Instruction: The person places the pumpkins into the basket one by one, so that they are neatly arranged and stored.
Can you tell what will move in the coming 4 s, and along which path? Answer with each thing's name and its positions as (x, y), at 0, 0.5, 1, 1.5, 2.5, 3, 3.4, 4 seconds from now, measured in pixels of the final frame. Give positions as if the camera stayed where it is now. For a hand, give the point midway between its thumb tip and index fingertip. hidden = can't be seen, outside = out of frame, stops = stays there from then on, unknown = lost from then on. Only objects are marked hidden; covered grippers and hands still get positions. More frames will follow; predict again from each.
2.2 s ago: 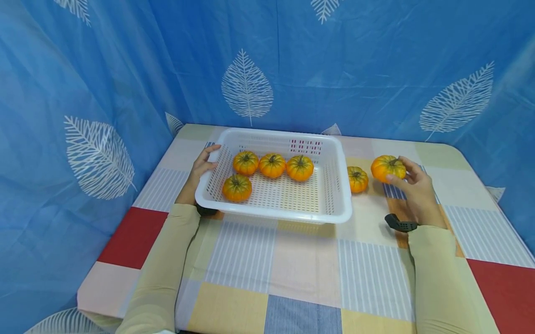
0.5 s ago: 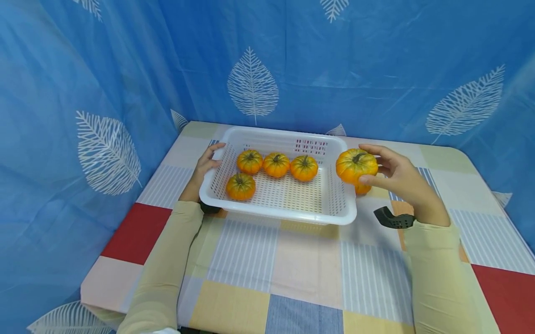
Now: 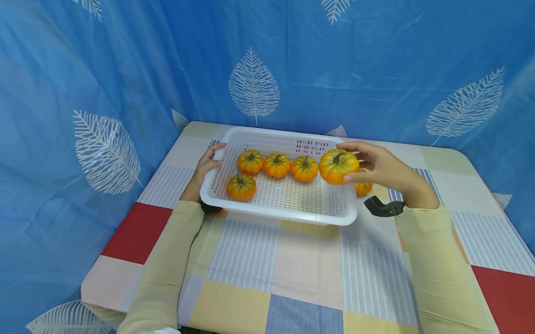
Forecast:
small orange pumpkin: (339, 166) (320, 167) (305, 168) (293, 169) (275, 174) (271, 181) (274, 187) (272, 191)
right hand: (343, 161) (324, 162) (309, 164) (295, 164) (277, 170) (274, 178) (275, 183) (275, 187)

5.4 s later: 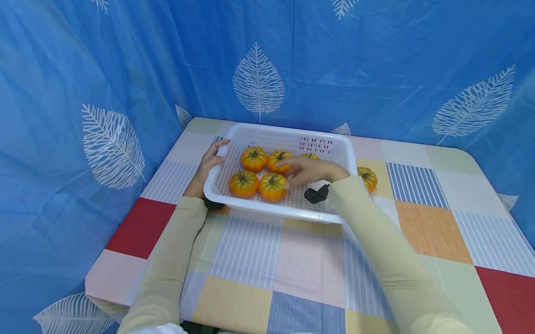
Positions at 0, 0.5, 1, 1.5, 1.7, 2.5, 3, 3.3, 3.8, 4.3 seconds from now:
right hand: (281, 177) (286, 170) (293, 155) (305, 135) (310, 133) (335, 134) (356, 140) (368, 143) (375, 148) (380, 152)

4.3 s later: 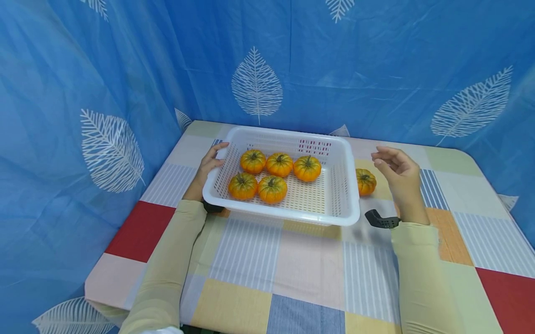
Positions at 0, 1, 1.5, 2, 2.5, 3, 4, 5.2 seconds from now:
small orange pumpkin: (364, 183) (364, 183) (364, 183) (365, 182) (366, 182) (366, 181) (371, 173) (368, 161)
right hand: (378, 153) (376, 166) (375, 169) (368, 176) (367, 177) (367, 177) (378, 166) (376, 157)

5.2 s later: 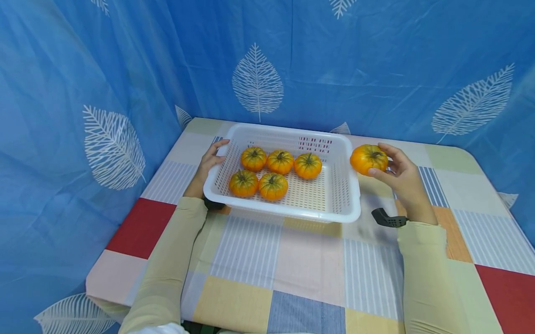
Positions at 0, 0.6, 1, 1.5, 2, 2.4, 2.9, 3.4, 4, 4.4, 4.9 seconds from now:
small orange pumpkin: (369, 160) (361, 162) (352, 165) (337, 165) (322, 160) (312, 164) (307, 172) (304, 184) (305, 192) stops
right hand: (376, 155) (367, 159) (358, 162) (341, 160) (326, 155) (315, 159) (309, 170) (304, 180) (306, 187) stops

